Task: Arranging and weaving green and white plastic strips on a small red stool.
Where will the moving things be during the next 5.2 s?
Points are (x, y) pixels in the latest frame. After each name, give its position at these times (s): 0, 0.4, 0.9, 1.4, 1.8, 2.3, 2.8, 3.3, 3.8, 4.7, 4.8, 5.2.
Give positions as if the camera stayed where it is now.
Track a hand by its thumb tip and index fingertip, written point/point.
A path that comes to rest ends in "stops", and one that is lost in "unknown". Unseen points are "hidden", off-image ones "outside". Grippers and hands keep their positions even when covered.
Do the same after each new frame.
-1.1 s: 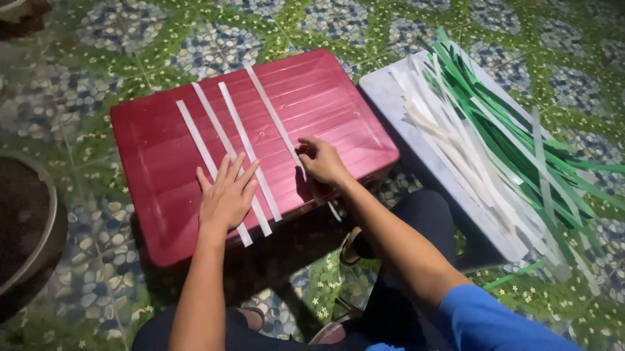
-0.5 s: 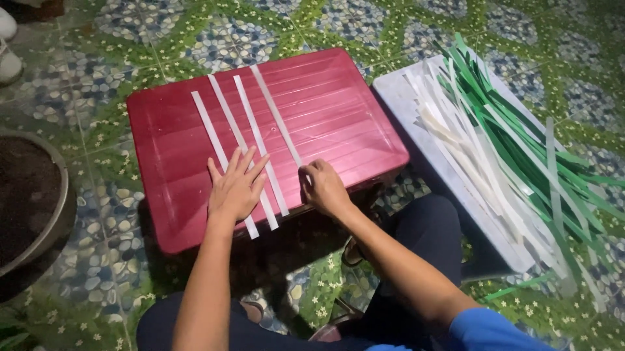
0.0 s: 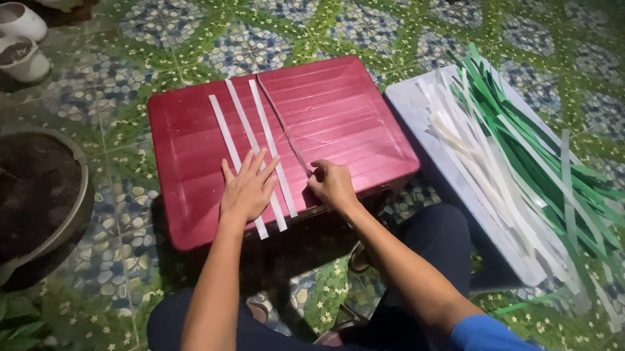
left hand: (276, 179)/(281, 159) (276, 178)/(280, 161) (277, 179)/(280, 160) (275, 178)/(277, 158) (253, 168)/(250, 142) stops
right hand: (313, 178)/(310, 167) (308, 177)/(306, 173) (297, 181)/(287, 168) (294, 189)/(283, 174) (283, 196)/(276, 180) (280, 190)/(274, 175) (302, 179)/(299, 157) (487, 190)/(500, 179) (490, 188)/(494, 187) (499, 183)/(506, 171) (498, 182)/(503, 173) (490, 176)/(493, 170)

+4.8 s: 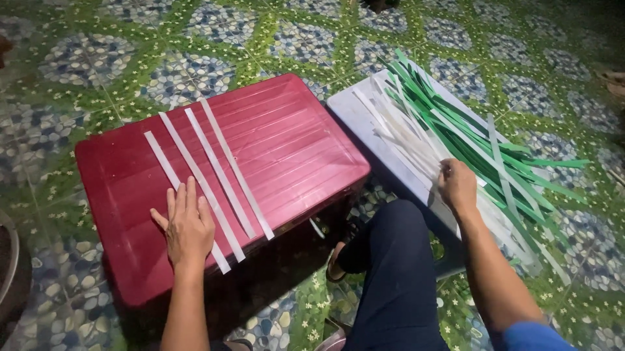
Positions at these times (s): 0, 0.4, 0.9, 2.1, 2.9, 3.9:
white plastic strip: (430, 164) (428, 161) (320, 165) (255, 184) stops
white plastic strip: hidden hidden hidden hidden (421, 162) (351, 179)
right hand: (441, 173)/(443, 164) (432, 169)/(433, 163) (316, 184)/(315, 167) (270, 210)/(259, 199) (417, 170)/(423, 158) (360, 181)/(350, 169)

